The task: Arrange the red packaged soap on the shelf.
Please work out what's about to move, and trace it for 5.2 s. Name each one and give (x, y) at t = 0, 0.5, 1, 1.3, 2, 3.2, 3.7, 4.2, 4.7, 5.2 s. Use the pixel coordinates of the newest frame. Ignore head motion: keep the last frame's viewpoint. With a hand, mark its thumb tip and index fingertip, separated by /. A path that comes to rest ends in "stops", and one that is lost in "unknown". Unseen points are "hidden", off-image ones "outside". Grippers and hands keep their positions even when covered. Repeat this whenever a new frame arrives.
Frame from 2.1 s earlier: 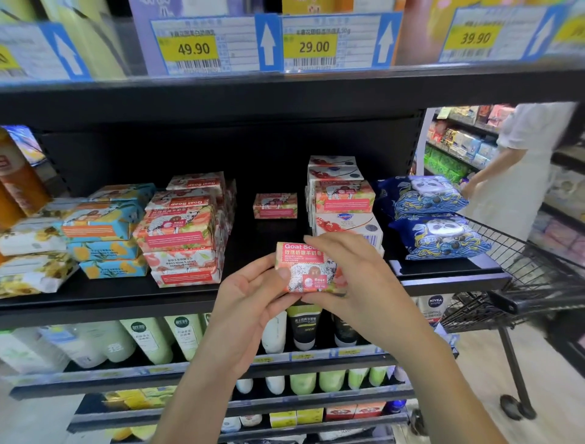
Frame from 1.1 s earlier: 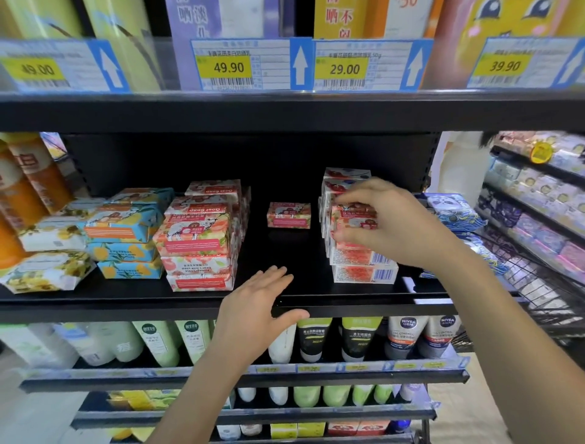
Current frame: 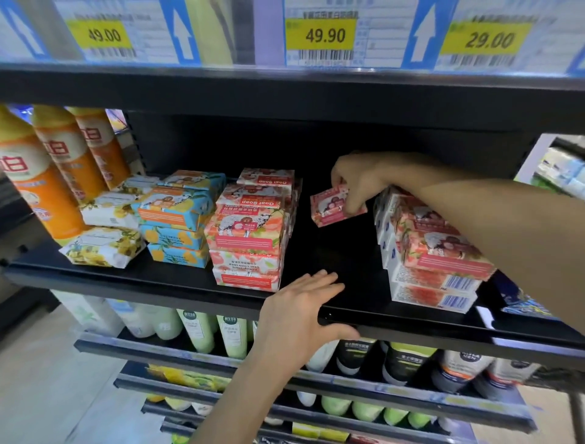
pink Goat Soap box: (336, 205) (366, 222) (359, 294) (355, 303) (363, 312) (367, 334) (368, 339) (373, 343) (368, 336) (368, 341)
left hand: (364, 332)/(347, 281) (371, 326)/(338, 251) (326, 297)/(336, 279) (325, 297)/(331, 282) (325, 301)/(343, 307) (333, 328)/(348, 323) (343, 343)/(342, 309) (328, 328)/(352, 322) (337, 335)/(345, 321) (340, 344)/(334, 299)
right hand: (355, 217)/(351, 198) (378, 254)/(370, 197) (369, 330)/(381, 253) (392, 317)/(391, 271) (387, 331)/(392, 286) (390, 367)/(395, 297) (404, 344)/(386, 314) (407, 356)/(402, 309) (406, 352)/(391, 309) (395, 347)/(385, 318)

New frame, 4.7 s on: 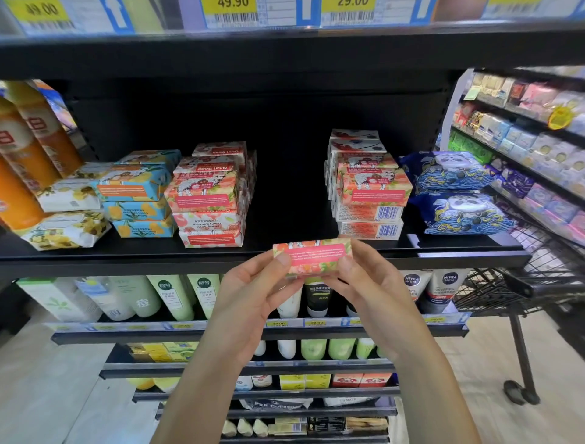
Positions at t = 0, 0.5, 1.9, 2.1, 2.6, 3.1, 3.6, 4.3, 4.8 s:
pink Goat Soap box: (313, 257) (313, 262) (291, 226) (284, 224) (277, 224) (281, 195) (272, 177) (279, 179) (284, 180)
pink Goat Soap box: (201, 191) (201, 191) (201, 191) (201, 191) (201, 191) (201, 191) (201, 191) (207, 171) (356, 131)
left hand: (287, 259)/(297, 254) (290, 265)/(286, 239) (266, 262)/(257, 244) (265, 272)/(257, 252) (260, 270)/(257, 250) (260, 270)/(258, 250) (260, 271)/(258, 250) (260, 271)/(258, 249) (350, 211)/(328, 172)
right hand: (338, 259)/(333, 239) (332, 260)/(329, 247) (286, 245)/(295, 191) (281, 238)/(291, 193) (275, 239)/(279, 202) (303, 204)/(288, 189) (271, 181)/(263, 161) (218, 190)/(237, 163) (362, 148)/(392, 119)

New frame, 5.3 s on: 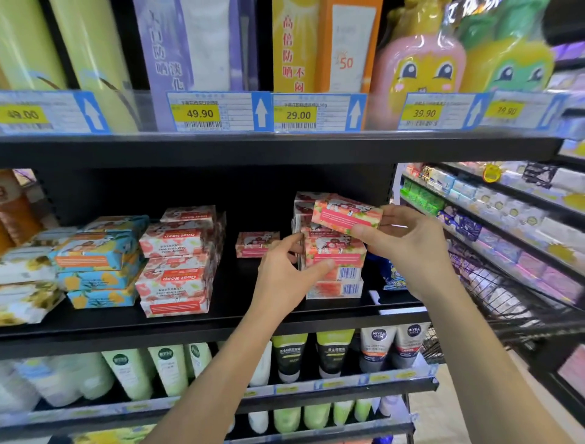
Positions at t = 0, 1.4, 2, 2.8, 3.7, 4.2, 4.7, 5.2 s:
pink Goat Soap box: (335, 249) (247, 299) (193, 336) (207, 334) (218, 323) (241, 305) (251, 291) (255, 279)
pink Goat Soap box: (346, 215) (271, 233) (240, 277) (253, 268) (254, 253) stops
left hand: (332, 259)/(304, 230) (242, 323)/(218, 286) (185, 368)/(165, 327) (196, 366)/(175, 327) (209, 355)/(191, 315) (219, 337)/(207, 295) (210, 337)/(208, 317) (210, 337)/(210, 318)
right hand: (354, 229)/(374, 213) (277, 252)/(296, 210) (239, 289)/(265, 254) (267, 283)/(266, 260) (214, 349)/(231, 284) (231, 325)/(250, 273) (245, 305)/(265, 267) (259, 290)/(259, 278)

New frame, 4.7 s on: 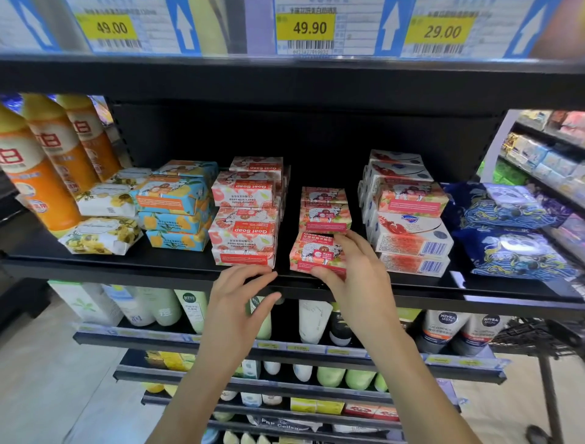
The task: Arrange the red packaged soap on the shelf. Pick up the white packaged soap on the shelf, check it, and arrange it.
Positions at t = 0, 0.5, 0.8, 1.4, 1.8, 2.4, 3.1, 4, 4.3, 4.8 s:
pink Goat Soap box: (319, 254) (322, 241) (324, 236) stops
pink Goat Soap box: (412, 197) (412, 197) (412, 197) (413, 196) (407, 197) (331, 184) (322, 185) stops
white Safeguard soap box: (401, 172) (401, 172) (401, 172) (401, 172) (401, 172) (401, 172) (401, 172) (407, 177) (407, 192) (392, 252)
left hand: (276, 293)/(274, 273) (276, 293)/(276, 274) (277, 293)/(276, 273) (279, 294)/(276, 274) (281, 294)/(277, 272) (287, 290)/(280, 270) (289, 290)/(283, 271) (288, 292)/(281, 270) (292, 292)/(282, 271) (329, 254)/(329, 239)
right hand: (313, 267)/(336, 230) (326, 253)/(327, 241) (325, 243)/(325, 229) (397, 209)/(421, 178) (394, 215)/(415, 182) (328, 198)/(341, 168) (331, 180)/(332, 156) (395, 199)/(409, 182) (390, 213)/(413, 170) (369, 278)/(395, 214)

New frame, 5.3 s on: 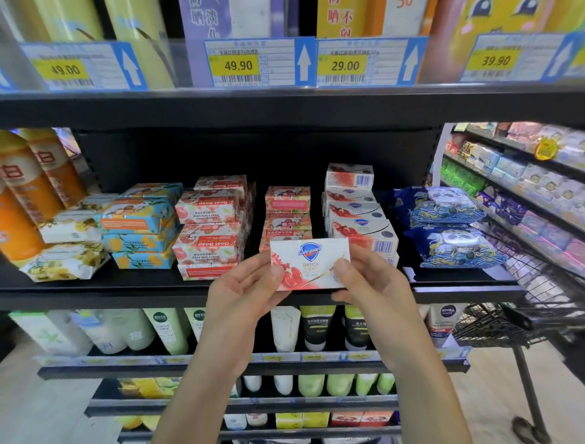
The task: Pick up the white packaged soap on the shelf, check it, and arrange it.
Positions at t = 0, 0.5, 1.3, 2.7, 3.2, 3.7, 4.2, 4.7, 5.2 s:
white Safeguard soap box: (310, 264) (317, 272) (302, 257) (265, 247) (279, 245) (293, 244) (295, 245) (286, 250) (282, 210)
left hand: (280, 274)/(278, 254) (277, 274)/(287, 262) (272, 270)/(274, 255) (244, 252)/(260, 243) (263, 250)/(273, 246) (272, 258)/(273, 236) (263, 249)/(286, 246) (267, 260)/(265, 242) (267, 276)/(261, 254)
right hand: (340, 267)/(338, 243) (340, 280)/(344, 250) (332, 265)/(329, 255) (303, 264)/(306, 240) (309, 248)/(310, 243) (322, 251)/(317, 245) (324, 273)/(330, 230) (292, 287)/(295, 224) (284, 228)/(286, 186)

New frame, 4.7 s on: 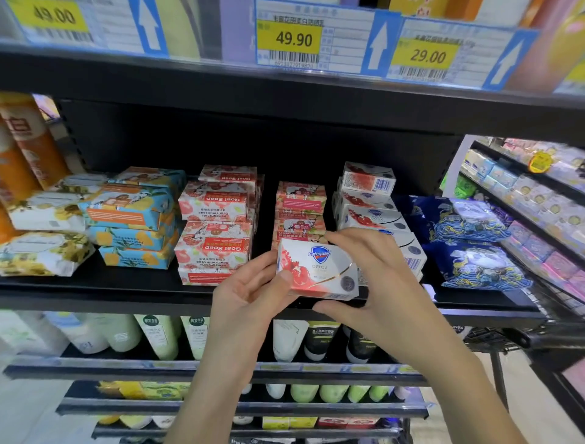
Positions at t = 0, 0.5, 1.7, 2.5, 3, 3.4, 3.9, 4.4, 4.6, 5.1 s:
white Safeguard soap box: (317, 269) (308, 217) stops
white Safeguard soap box: (368, 178) (368, 178) (366, 176) (339, 246) (312, 270) (319, 276) (317, 276) (323, 281) (318, 287) (320, 279)
left hand: (290, 276)/(284, 252) (285, 291)/(278, 265) (298, 312)/(290, 287) (296, 273)/(286, 256) (281, 278)/(288, 259) (285, 283)/(287, 258) (278, 279)/(289, 269) (292, 281)/(285, 257) (277, 279)/(286, 257) (292, 291)/(298, 270)
right hand: (315, 308)/(322, 235) (305, 236)/(308, 187) (365, 192)/(383, 174) (340, 283)/(355, 217) (342, 279)/(343, 242) (340, 289)/(338, 260) (334, 306)/(342, 261) (349, 291)/(340, 269) (344, 316)/(348, 266) (340, 300)/(350, 256)

